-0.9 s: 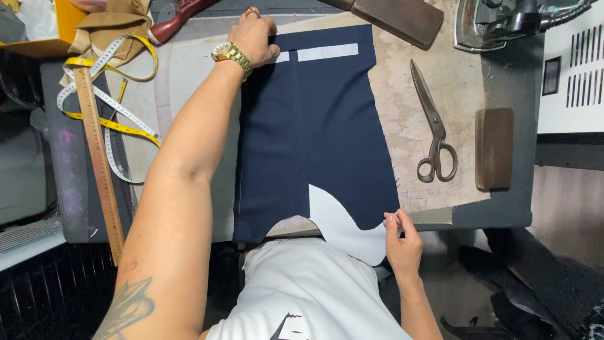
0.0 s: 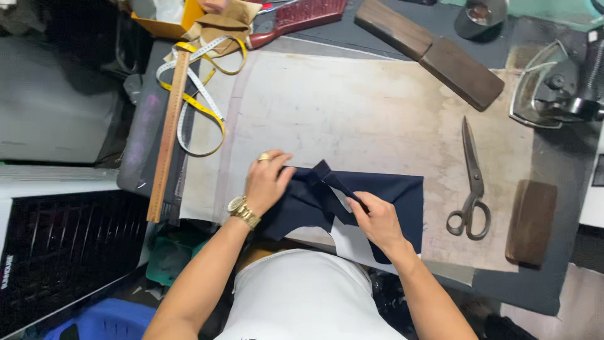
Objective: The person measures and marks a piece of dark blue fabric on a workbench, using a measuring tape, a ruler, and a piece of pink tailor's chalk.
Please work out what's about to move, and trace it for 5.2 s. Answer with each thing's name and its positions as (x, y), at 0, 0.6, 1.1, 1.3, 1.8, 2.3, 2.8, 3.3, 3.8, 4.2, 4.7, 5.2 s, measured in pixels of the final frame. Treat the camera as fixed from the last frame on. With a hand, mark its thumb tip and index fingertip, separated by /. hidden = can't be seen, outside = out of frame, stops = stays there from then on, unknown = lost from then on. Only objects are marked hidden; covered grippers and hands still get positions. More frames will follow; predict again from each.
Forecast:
dark blue fabric piece with white patches: (344, 210) (325, 209) (328, 186) (318, 169) (316, 132) (316, 132) (316, 132) (344, 165) (346, 177) (356, 216) (321, 223) (310, 284)
yellow and white measuring tape: (200, 93) (200, 93) (200, 93) (200, 93) (200, 94) (210, 99) stops
left hand: (291, 172)/(291, 159) (217, 151)/(216, 143) (198, 223)/(193, 217) (158, 247)/(164, 244) (117, 194)/(123, 191) (117, 161)/(124, 160) (139, 130)/(133, 134) (211, 154)/(213, 150) (289, 204)/(294, 204) (303, 218)/(312, 219) (240, 235)/(244, 240) (270, 278)/(282, 273)
right hand: (348, 201)/(348, 198) (313, 193)/(312, 193) (356, 111)/(360, 105) (295, 79)/(300, 71) (158, 77)/(163, 70) (163, 22)/(174, 22) (215, 80)/(218, 69) (398, 98)/(414, 89) (375, 135)/(377, 134) (305, 223)/(324, 232) (281, 223)/(296, 248) (262, 300)/(261, 315)

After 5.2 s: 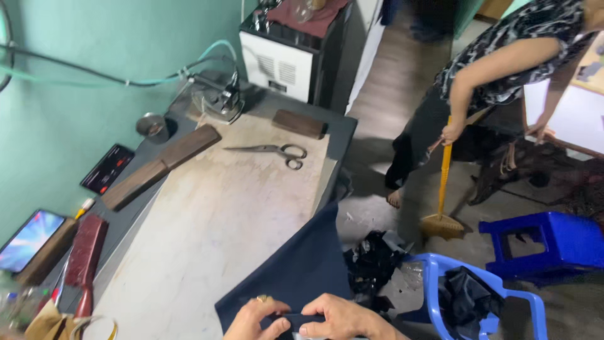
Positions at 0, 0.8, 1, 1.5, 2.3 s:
dark blue fabric piece with white patches: (293, 279) (465, 308) (491, 318) (523, 324) outside
left hand: (289, 321)/(290, 309) (433, 288)/(431, 288) (464, 280)/(463, 282) (535, 282)/(537, 282) outside
right hand: (301, 329)/(315, 333) (484, 333)/(485, 336) outside outside outside

